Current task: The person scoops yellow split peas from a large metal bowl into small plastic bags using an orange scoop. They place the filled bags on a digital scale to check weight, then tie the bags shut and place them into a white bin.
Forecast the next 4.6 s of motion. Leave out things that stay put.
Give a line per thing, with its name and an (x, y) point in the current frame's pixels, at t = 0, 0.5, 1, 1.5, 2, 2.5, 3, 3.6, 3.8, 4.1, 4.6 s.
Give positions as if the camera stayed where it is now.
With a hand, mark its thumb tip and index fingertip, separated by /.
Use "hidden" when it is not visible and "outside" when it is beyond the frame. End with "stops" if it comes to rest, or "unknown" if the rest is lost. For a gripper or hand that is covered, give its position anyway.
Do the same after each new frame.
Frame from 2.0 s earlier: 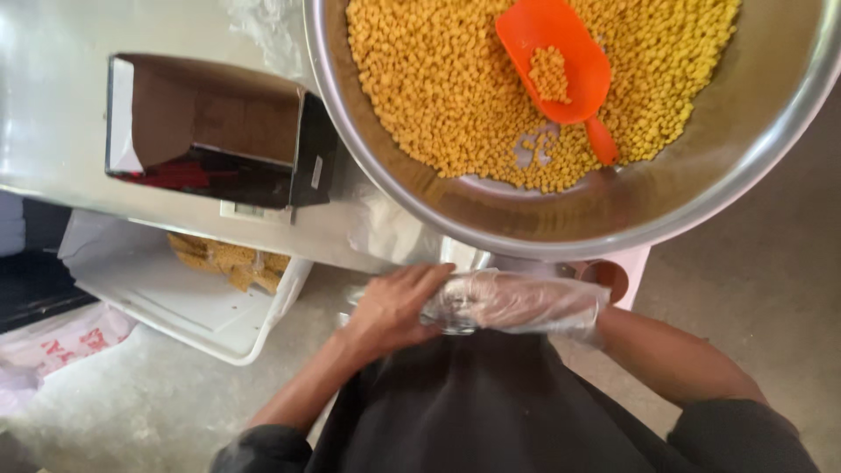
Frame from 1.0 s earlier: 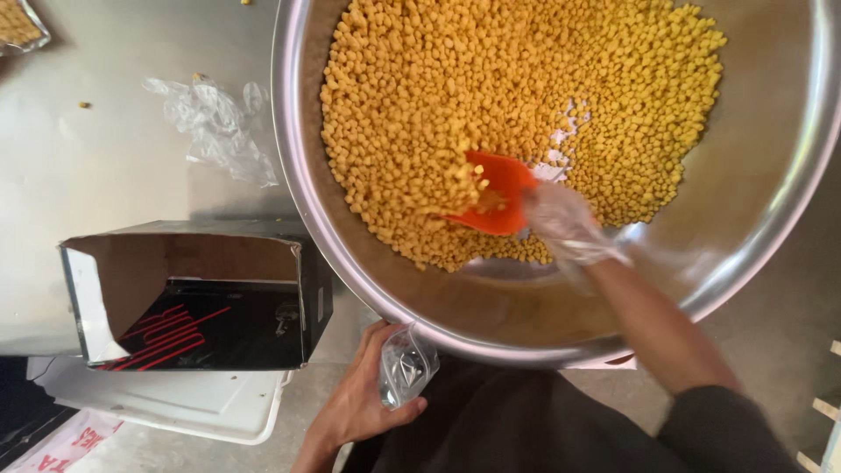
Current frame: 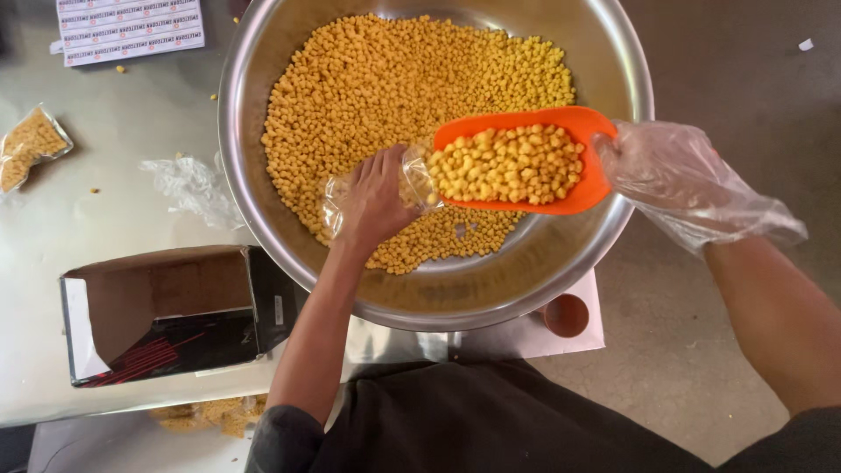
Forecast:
orange plastic scoop: (545, 160) (546, 150) (551, 137) (560, 135) (564, 130) (566, 137) (568, 130) (435, 186) stops
small clear plastic bag: (405, 184) (411, 192) (416, 185) (421, 182) (426, 182) (427, 182) (393, 182) (425, 203) (426, 227) (415, 235) (430, 211)
left hand: (428, 203)/(403, 146) (435, 207)/(410, 152) (444, 199)/(411, 141) (443, 196)/(414, 134) (448, 197)/(418, 139) (442, 194)/(417, 137) (434, 182)/(373, 138) (454, 233)/(383, 159) (442, 230)/(427, 188) (424, 216)/(422, 204) (450, 240)/(442, 173)
right hand: (604, 147)/(615, 158) (631, 136)/(636, 109) (636, 125)/(654, 95) (641, 117)/(666, 94) (640, 114)/(669, 101) (630, 109)/(660, 106) (611, 123)/(633, 160) (440, 202)/(432, 199) (443, 178)/(433, 171) (465, 177)/(458, 149) (468, 200)/(467, 188)

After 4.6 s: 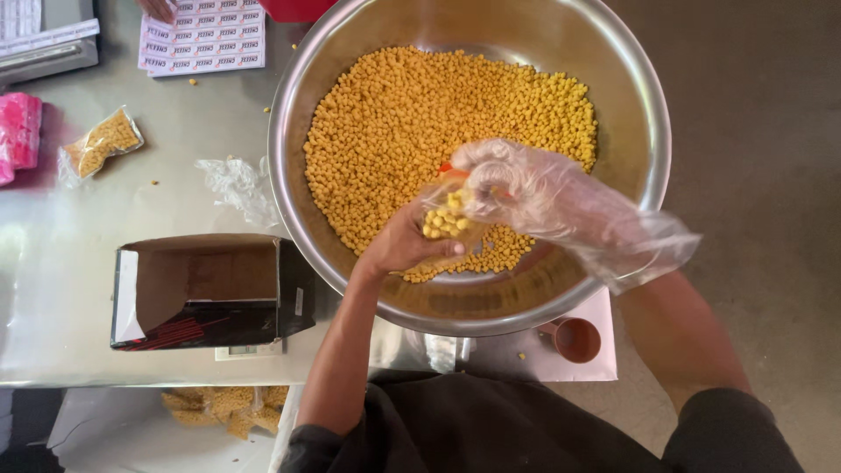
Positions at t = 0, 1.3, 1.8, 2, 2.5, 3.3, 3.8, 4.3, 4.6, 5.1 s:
orange plastic scoop: (448, 168) (448, 168) (448, 168) (448, 168) (448, 168) (448, 168) (448, 168) (448, 168) (498, 193) (574, 170)
small clear plastic bag: (448, 217) (183, 279) (206, 264) (207, 264) (207, 264) (207, 264) (183, 264) (406, 260) (412, 255) (447, 218)
left hand: (464, 244)/(462, 184) (258, 450)/(270, 459) (228, 421)/(247, 426) (205, 418)/(240, 420) (219, 427)/(236, 429) (217, 431)/(233, 434) (243, 341)/(139, 293) (405, 292)/(374, 225) (416, 283)/(382, 213) (449, 234)/(438, 181)
right hand: (482, 205)/(482, 193) (177, 255)/(167, 246) (185, 247)/(197, 227) (179, 235)/(204, 214) (271, 234)/(286, 227) (193, 251)/(205, 218) (187, 269)/(195, 257) (454, 210)/(458, 201) (521, 191)/(544, 183) (638, 136)/(642, 121)

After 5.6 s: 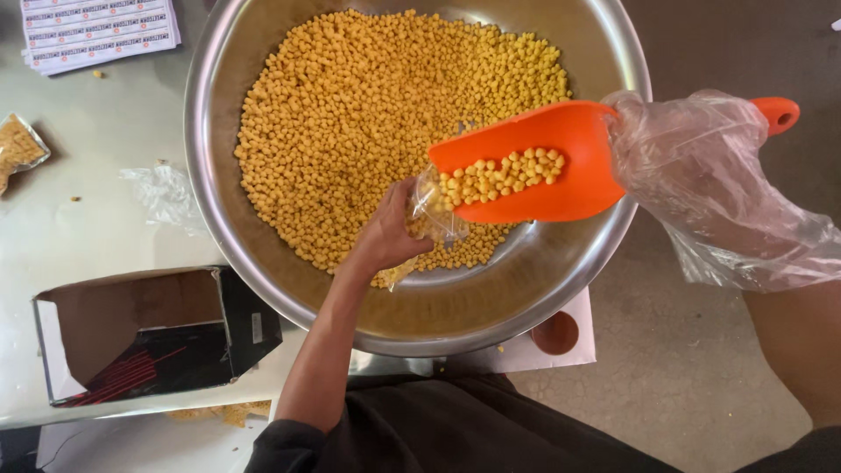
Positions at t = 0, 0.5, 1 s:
orange plastic scoop: (549, 163) (560, 160) (368, 188)
small clear plastic bag: (431, 221) (426, 213) (373, 223)
left hand: (437, 239)/(415, 173) (433, 232)/(397, 167) (386, 255)/(316, 194)
right hand: (629, 146)/(641, 113) (637, 144)/(656, 123) (390, 234)/(392, 183)

